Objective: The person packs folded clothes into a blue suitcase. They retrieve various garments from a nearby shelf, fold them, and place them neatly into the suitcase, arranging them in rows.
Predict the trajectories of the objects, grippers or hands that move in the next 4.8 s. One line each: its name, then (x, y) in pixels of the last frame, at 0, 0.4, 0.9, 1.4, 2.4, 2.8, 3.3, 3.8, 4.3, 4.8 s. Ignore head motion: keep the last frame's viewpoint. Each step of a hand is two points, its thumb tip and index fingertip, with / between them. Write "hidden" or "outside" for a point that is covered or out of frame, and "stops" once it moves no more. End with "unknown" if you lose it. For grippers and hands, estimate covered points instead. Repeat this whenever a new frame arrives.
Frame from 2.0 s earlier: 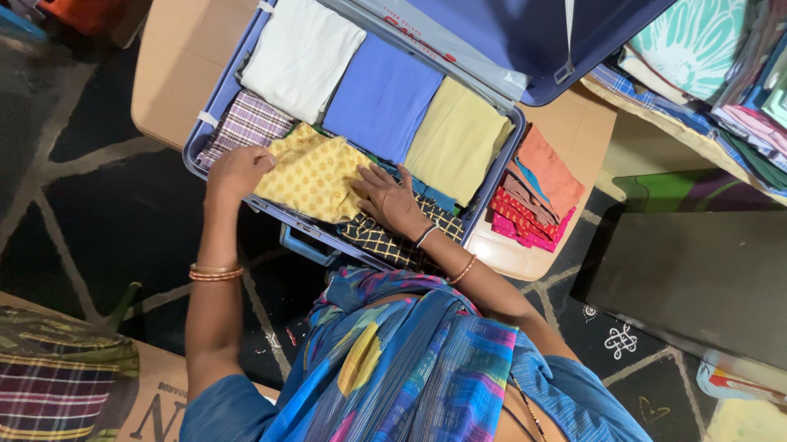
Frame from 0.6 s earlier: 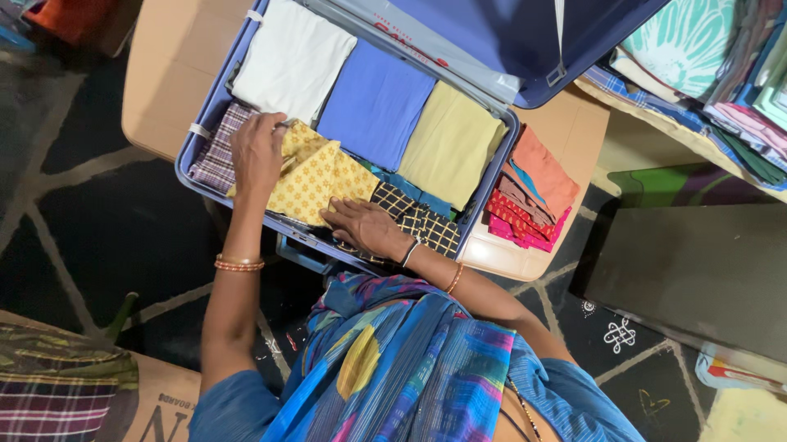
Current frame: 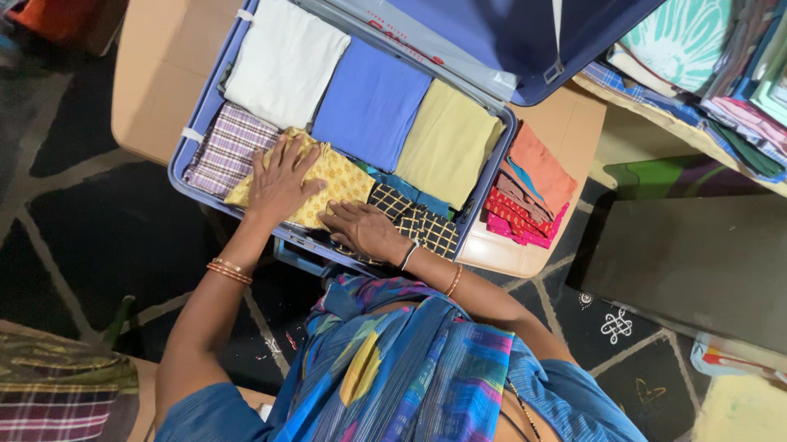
orange blouse with blue trim: (541, 168) (541, 168) (541, 168) (541, 168) (547, 164) (553, 155) (531, 163) (388, 189) (310, 187) (306, 191)
left hand: (324, 183)/(316, 147) (326, 180)/(314, 144) (325, 178)/(315, 141) (330, 174)/(317, 139) (330, 176)/(316, 140) (330, 177)/(316, 140) (372, 179)/(362, 144) (366, 180)/(373, 163) (287, 198)/(276, 185) (254, 182)/(232, 170)
right hand: (334, 238)/(322, 214) (335, 232)/(325, 198) (350, 219)/(342, 192) (525, 191)/(550, 165) (541, 189)/(545, 169) (583, 175)/(581, 156) (572, 164)/(574, 137) (431, 186)/(426, 166) (370, 196)/(363, 163) (361, 199)/(352, 164)

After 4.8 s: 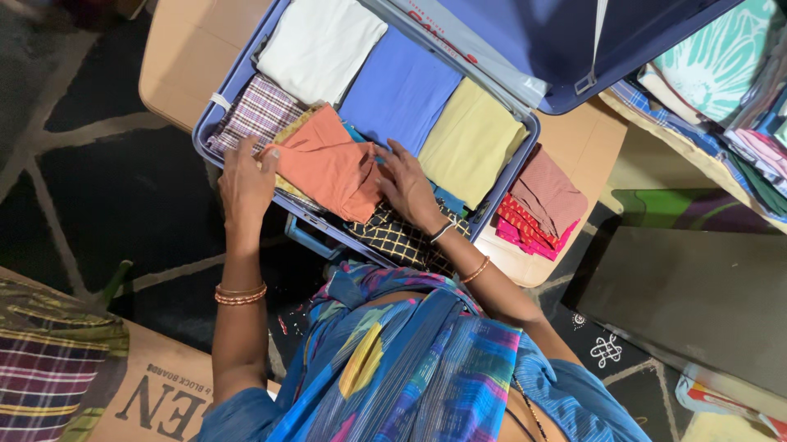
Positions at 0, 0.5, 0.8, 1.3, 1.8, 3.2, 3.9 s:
orange blouse with blue trim: (330, 165) (329, 156) (325, 157) (327, 165) (337, 148) stops
left hand: (276, 152)/(256, 137) (289, 152)/(275, 146) (290, 138)/(285, 118) (340, 156)/(340, 125) (349, 161)/(336, 118) (354, 191)/(323, 129) (353, 196)/(321, 132)
right hand: (379, 182)/(375, 145) (340, 217)/(325, 183) (338, 222)/(326, 176) (341, 228)/(336, 177) (371, 241)/(369, 191) (377, 244)/(391, 189) (374, 242)/(389, 189)

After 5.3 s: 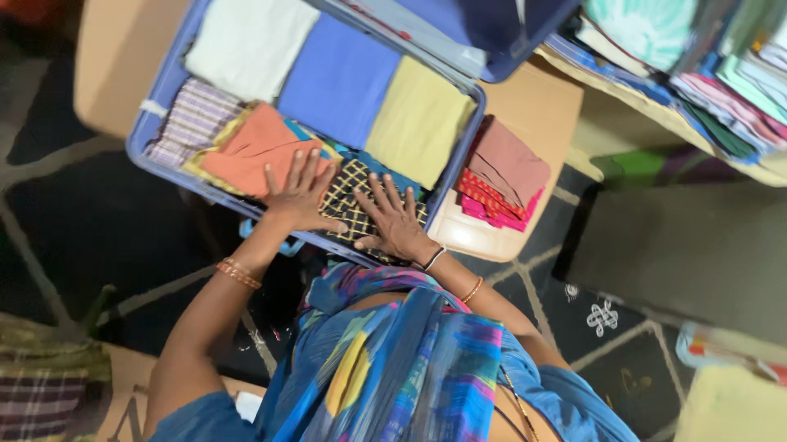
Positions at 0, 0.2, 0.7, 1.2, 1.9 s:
right hand: (356, 245)/(357, 190) (407, 208)/(412, 177) (482, 178)/(509, 146) (495, 169)/(508, 141) (509, 144)/(517, 128)

